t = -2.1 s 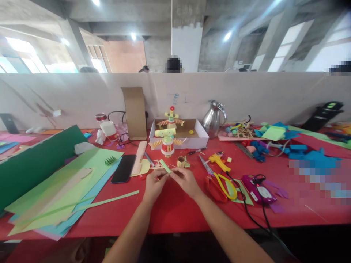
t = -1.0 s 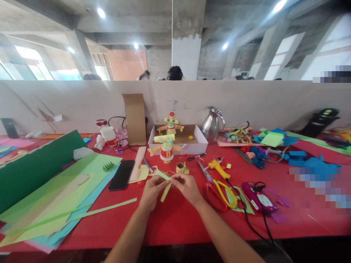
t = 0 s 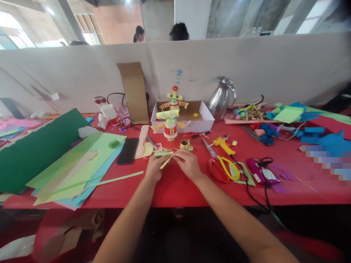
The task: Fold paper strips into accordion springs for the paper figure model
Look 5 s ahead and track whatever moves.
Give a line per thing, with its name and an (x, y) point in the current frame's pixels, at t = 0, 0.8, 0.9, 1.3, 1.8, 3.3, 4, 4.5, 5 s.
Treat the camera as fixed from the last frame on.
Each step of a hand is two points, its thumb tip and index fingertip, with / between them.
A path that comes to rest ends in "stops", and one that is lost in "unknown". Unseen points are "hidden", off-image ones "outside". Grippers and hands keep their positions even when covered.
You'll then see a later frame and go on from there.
green and yellow paper strip spring: (168, 156) (171, 152) (171, 152) (171, 153) (170, 153) (173, 153) (176, 155) (173, 151) (174, 150)
right hand: (174, 157)/(170, 156) (175, 154)/(175, 154) (175, 154)/(176, 155) (174, 154)/(177, 153) (171, 155)/(171, 155) (174, 155)/(174, 154) (174, 156)/(175, 154) (172, 154)/(171, 150) (173, 155)/(173, 152)

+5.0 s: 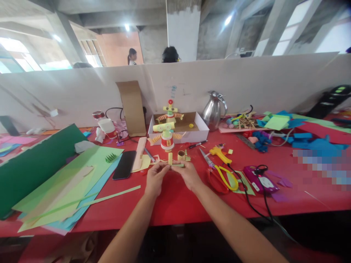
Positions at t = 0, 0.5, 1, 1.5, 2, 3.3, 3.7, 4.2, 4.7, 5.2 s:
green and yellow paper strip spring: (172, 162) (171, 164) (170, 167) (170, 173) (173, 169) (171, 166) (171, 167) (172, 168) (172, 165) (173, 168)
right hand: (171, 167)/(171, 163) (173, 168)/(173, 166) (172, 171)/(172, 167) (172, 172)/(171, 171) (173, 169)/(172, 165) (173, 169)/(172, 167) (172, 171)/(170, 167) (173, 168)/(173, 169) (174, 165)/(174, 164) (176, 165)/(175, 162)

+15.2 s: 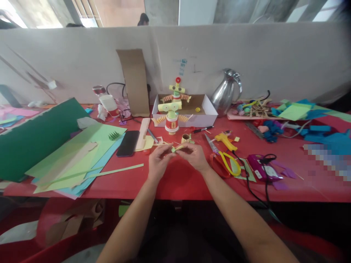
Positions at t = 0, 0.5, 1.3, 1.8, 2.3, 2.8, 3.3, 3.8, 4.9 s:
left hand: (175, 153)/(172, 144) (174, 150)/(172, 148) (173, 151)/(170, 149) (170, 152)/(170, 151) (172, 153)/(170, 151) (173, 154)/(171, 151) (172, 150)/(171, 149) stops

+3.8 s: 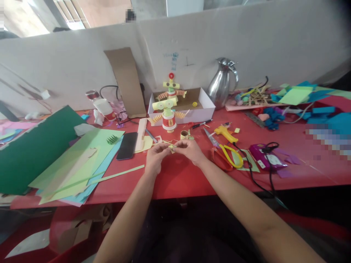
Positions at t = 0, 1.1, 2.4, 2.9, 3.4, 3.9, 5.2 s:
right hand: (172, 149)/(174, 148) (171, 148)/(172, 146) (179, 151)/(169, 152) (180, 153)/(173, 152) (173, 148)/(171, 145) (174, 150)/(172, 146) (175, 151)/(172, 152)

